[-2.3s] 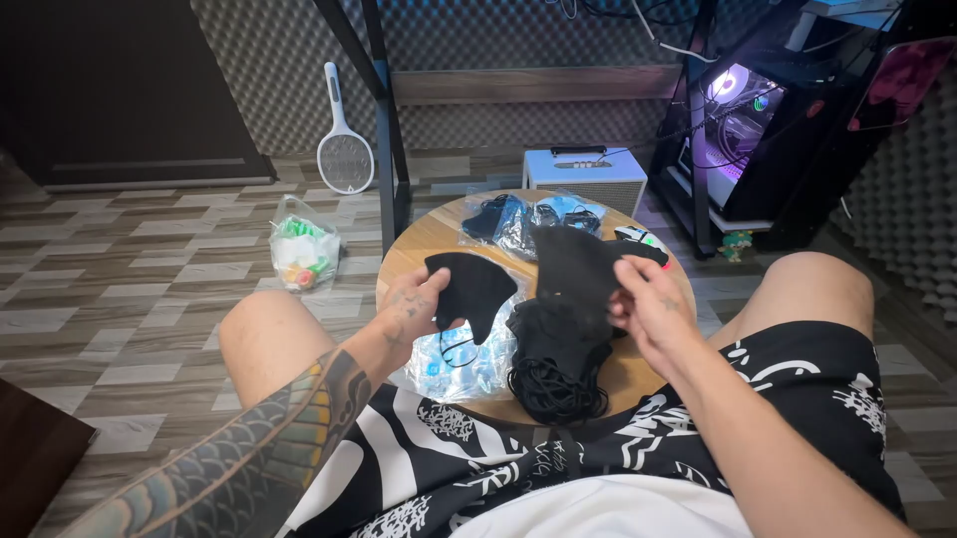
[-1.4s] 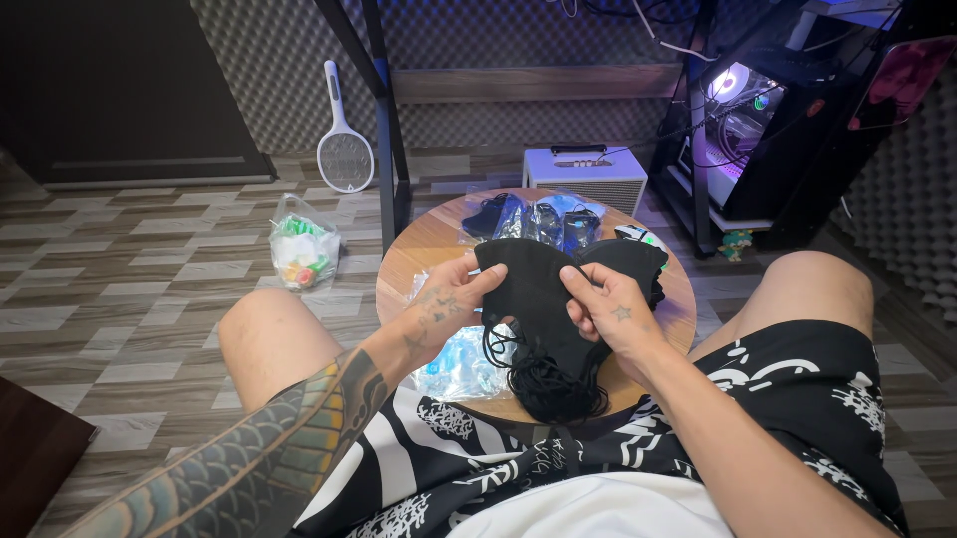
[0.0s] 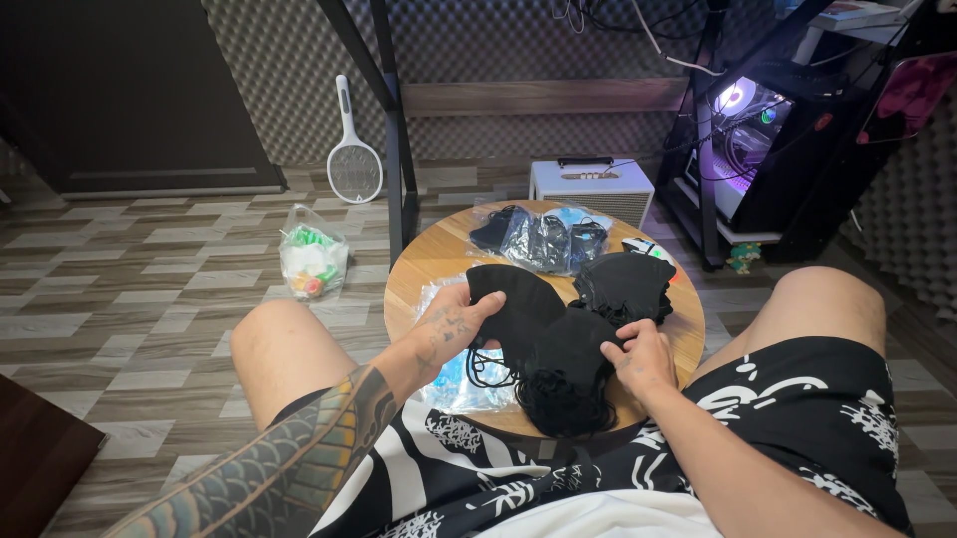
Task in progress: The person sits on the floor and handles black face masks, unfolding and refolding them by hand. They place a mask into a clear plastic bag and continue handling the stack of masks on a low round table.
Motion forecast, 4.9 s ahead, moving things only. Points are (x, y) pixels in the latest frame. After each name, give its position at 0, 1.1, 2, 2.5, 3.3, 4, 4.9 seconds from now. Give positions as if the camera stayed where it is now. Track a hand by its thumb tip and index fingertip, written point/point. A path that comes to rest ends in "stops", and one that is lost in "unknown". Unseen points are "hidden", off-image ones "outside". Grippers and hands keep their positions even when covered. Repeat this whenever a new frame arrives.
stack of black face masks: (511, 305) (486, 306) (526, 304) (548, 305) (529, 300) (506, 297) (464, 286)
black face mask: (574, 347) (567, 265) (535, 301) hidden hidden hidden hidden
black face mask: hidden hidden hidden hidden hidden (569, 344) (527, 287)
left hand: (508, 290)/(512, 303) (475, 295)/(476, 304) (515, 266)/(524, 298) (497, 250)/(517, 248) (532, 283)/(529, 301) (503, 283)/(506, 299) (497, 281)/(497, 301)
right hand: (606, 349)/(623, 339) (611, 273)/(611, 266) (565, 299)/(560, 305) (587, 277)/(568, 275) (606, 271)/(575, 278) (596, 348)/(619, 338) (577, 272)/(579, 272)

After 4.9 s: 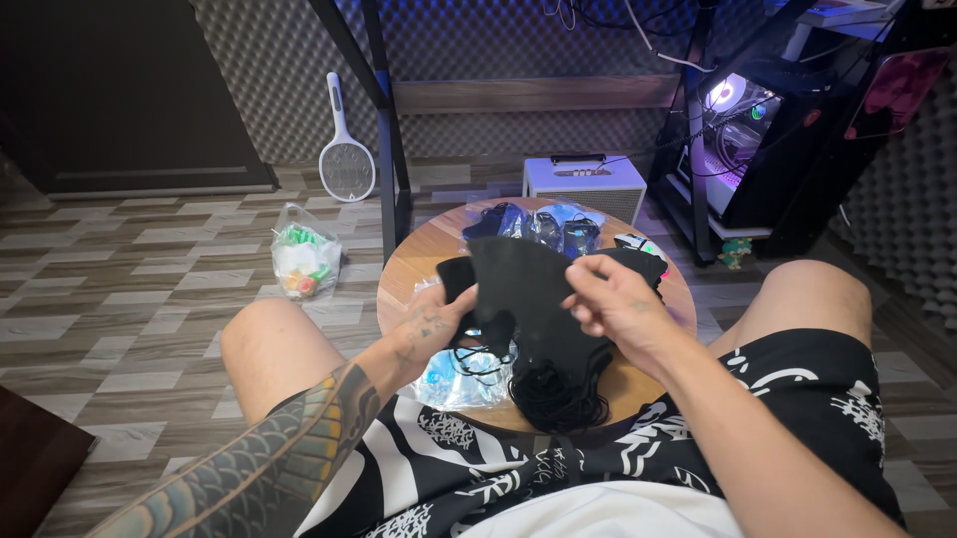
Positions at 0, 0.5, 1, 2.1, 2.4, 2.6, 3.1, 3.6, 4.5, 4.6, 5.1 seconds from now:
stack of black face masks: (459, 284) (511, 295) (527, 293) (500, 287) (501, 289) (497, 291) (482, 297) (483, 300) (527, 300) (537, 297) (534, 295)
black face mask: hidden hidden hidden (557, 340) (557, 340) (559, 342) (572, 308) (504, 278) hidden hidden hidden
left hand: (492, 279)/(492, 299) (475, 218)/(522, 270) (527, 252)/(526, 271) (494, 272)/(495, 289) (492, 274)/(496, 292) (489, 274)/(492, 291) (474, 280)/(477, 295) (510, 279)/(514, 285) (515, 261)/(525, 285) (498, 248)/(510, 247) (481, 238)/(503, 240)
right hand: (571, 269)/(573, 269) (559, 284)/(558, 282) (568, 262)/(551, 261) (575, 330)/(595, 311) (582, 350)/(604, 326) (589, 343)/(608, 328) (612, 297)/(614, 289) (542, 266)/(544, 260) (560, 268)/(544, 273) (568, 267)/(552, 269) (568, 270)/(551, 265)

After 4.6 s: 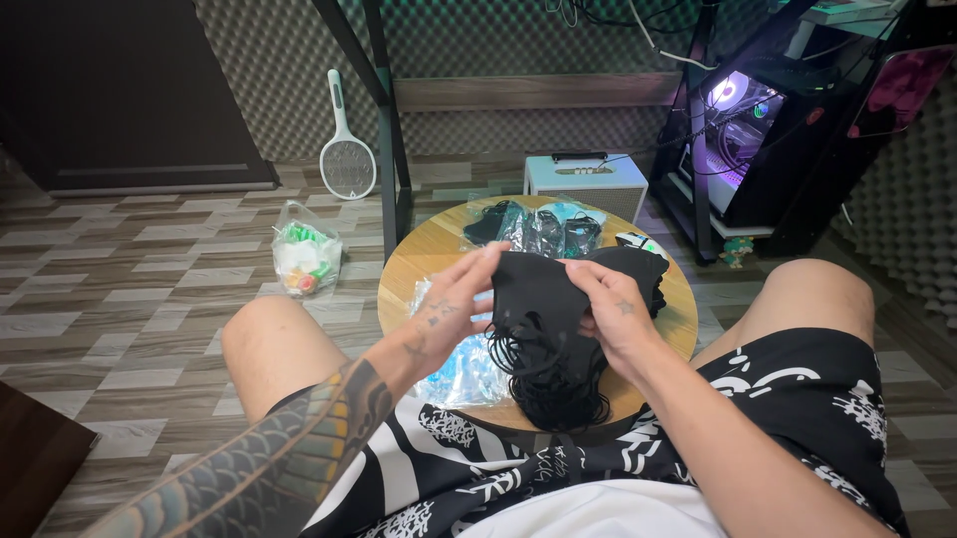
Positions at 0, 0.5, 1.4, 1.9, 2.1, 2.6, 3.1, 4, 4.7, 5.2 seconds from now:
stack of black face masks: (537, 296) (534, 294) (509, 293) (511, 297) (500, 293) (487, 300) (498, 302) (541, 293) (534, 300) (521, 292)
black face mask: hidden hidden (563, 340) (571, 336) (571, 312) (579, 267) (513, 290) hidden hidden hidden
left hand: (497, 246)/(509, 246) (480, 237)/(503, 239) (508, 282)/(510, 296) (509, 285)/(511, 300) (504, 284)/(504, 295) (482, 285)/(483, 299) (516, 283)/(515, 306) (494, 234)/(514, 243) (533, 286)/(536, 301) (516, 283)/(518, 295)
right hand: (568, 266)/(552, 267) (567, 269)/(550, 264) (586, 345)/(609, 323) (599, 330)/(618, 325) (605, 308)/(614, 306) (626, 269)/(628, 269) (552, 282)/(559, 275) (580, 262)/(561, 258) (577, 263)/(556, 266) (592, 329)/(614, 316)

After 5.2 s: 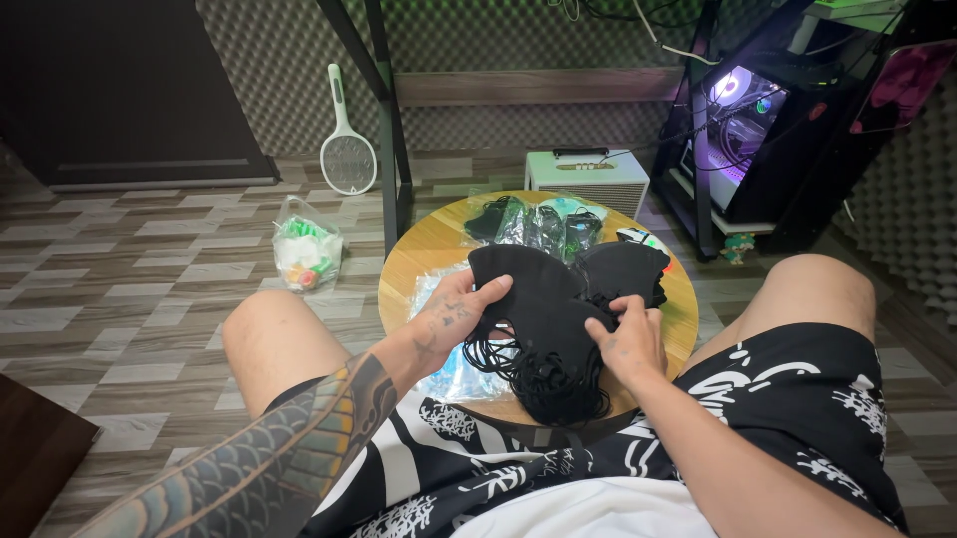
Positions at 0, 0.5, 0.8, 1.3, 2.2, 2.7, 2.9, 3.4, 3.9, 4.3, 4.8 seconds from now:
stack of black face masks: (520, 287) (515, 291) (499, 289) (470, 283) (512, 273) (526, 276) (521, 276) (519, 280) (513, 278) (491, 281) (470, 282)
black face mask: (565, 335) (566, 337) (559, 324) (565, 251) (521, 267) hidden hidden hidden hidden hidden hidden
black face mask: hidden hidden hidden hidden hidden hidden hidden (563, 331) (568, 329) (570, 300) (525, 284)
left hand: (515, 277)/(517, 290) (507, 279)/(513, 291) (496, 279)/(499, 289) (457, 271)/(459, 279) (455, 204)/(506, 246) (522, 242)/(527, 266) (522, 260)/(523, 275) (513, 269)/(515, 283) (509, 271)/(511, 285) (487, 271)/(486, 284) (491, 274)/(490, 286)
right hand: (591, 324)/(614, 311) (598, 329)/(616, 319) (598, 318)/(606, 316) (609, 243)/(611, 244) (557, 259)/(558, 252) (561, 248)/(550, 248) (575, 242)/(558, 249) (585, 335)/(609, 316) (598, 320)/(616, 314) (614, 282)/(620, 282) (569, 267)/(572, 265)

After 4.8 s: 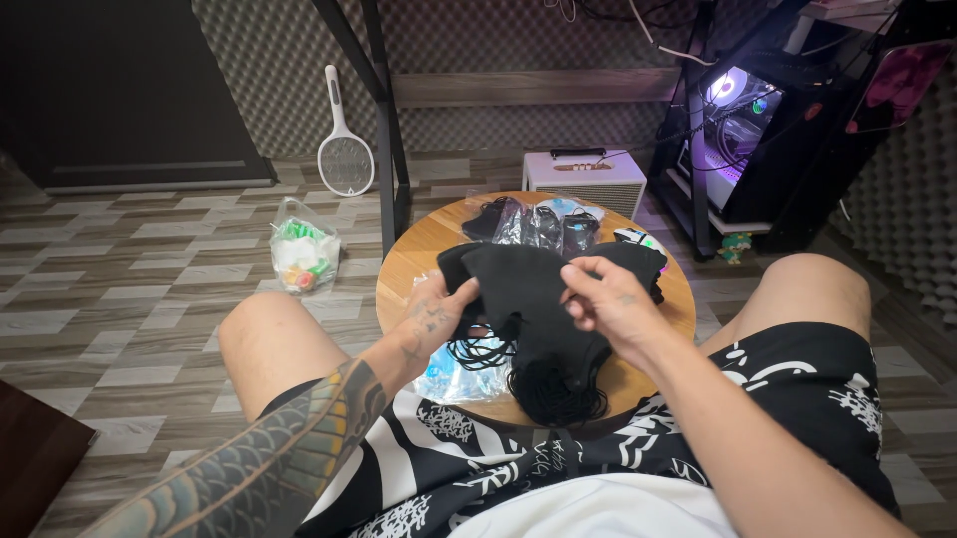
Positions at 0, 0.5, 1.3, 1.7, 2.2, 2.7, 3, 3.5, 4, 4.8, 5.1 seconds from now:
stack of black face masks: (467, 284) (512, 286) (537, 279) (533, 277) (525, 283) (517, 287) (514, 287) (496, 291) (476, 291) (521, 289) (527, 290)
black face mask: hidden hidden hidden hidden hidden (562, 334) (565, 331) (571, 312) (523, 290) (528, 286) hidden
left hand: (488, 276)/(487, 287) (464, 225)/(507, 265) (495, 221)/(504, 211) (483, 214)/(502, 214) (518, 275)/(519, 288) (510, 278)/(512, 290) (512, 278)/(514, 291) (492, 285)/(492, 297) (504, 279)/(499, 292) (521, 264)/(522, 286) (526, 265)/(528, 288)
right hand: (565, 269)/(569, 266) (556, 268)/(558, 266) (562, 251)/(553, 247) (562, 252)/(552, 250) (578, 234)/(556, 253) (583, 335)/(605, 312) (587, 332)/(609, 311) (606, 303)/(603, 301) (561, 275)/(555, 266) (557, 275)/(564, 269) (568, 253)/(552, 262)

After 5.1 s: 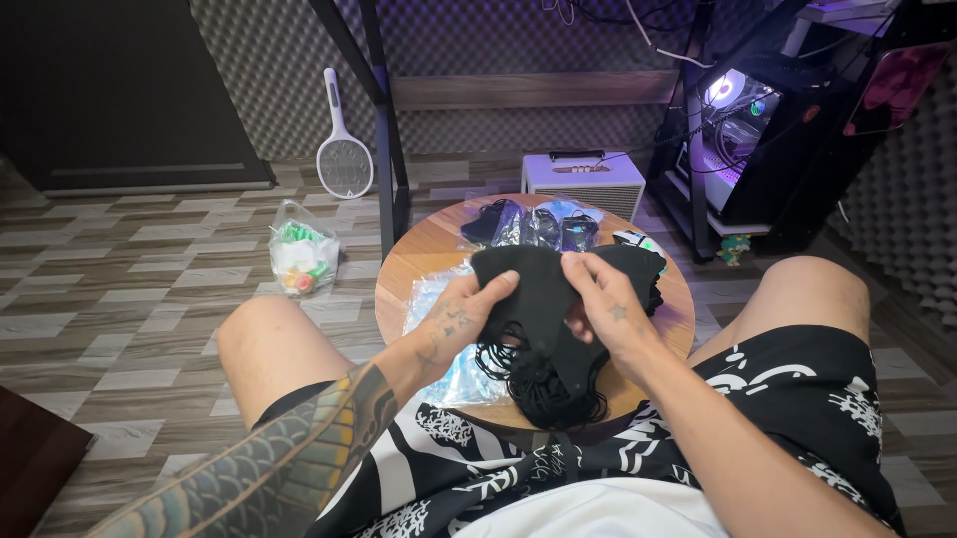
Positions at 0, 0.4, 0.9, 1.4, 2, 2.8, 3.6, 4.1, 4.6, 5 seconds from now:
stack of black face masks: (525, 294) (536, 291) (528, 291) (509, 292) (494, 294) (490, 299) (526, 280) (567, 272) (572, 273) (604, 300)
black face mask: hidden hidden hidden (559, 343) (560, 342) (530, 293) (535, 274) hidden hidden hidden
left hand: (524, 270)/(526, 292) (493, 236)/(516, 233) (530, 271)/(534, 286) (508, 284)/(507, 291) (492, 282)/(491, 291) (509, 282)/(511, 299) (521, 249)/(527, 274) (521, 217)/(507, 206) (521, 202)/(525, 199) (433, 359)/(413, 353)
right hand: (566, 258)/(550, 267) (567, 264)/(559, 265) (562, 253)/(549, 248) (572, 331)/(590, 313) (594, 331)/(604, 322) (556, 264)/(561, 258) (571, 235)/(578, 237) (579, 233)/(574, 259) (582, 243)/(566, 257) (610, 264)/(620, 276)

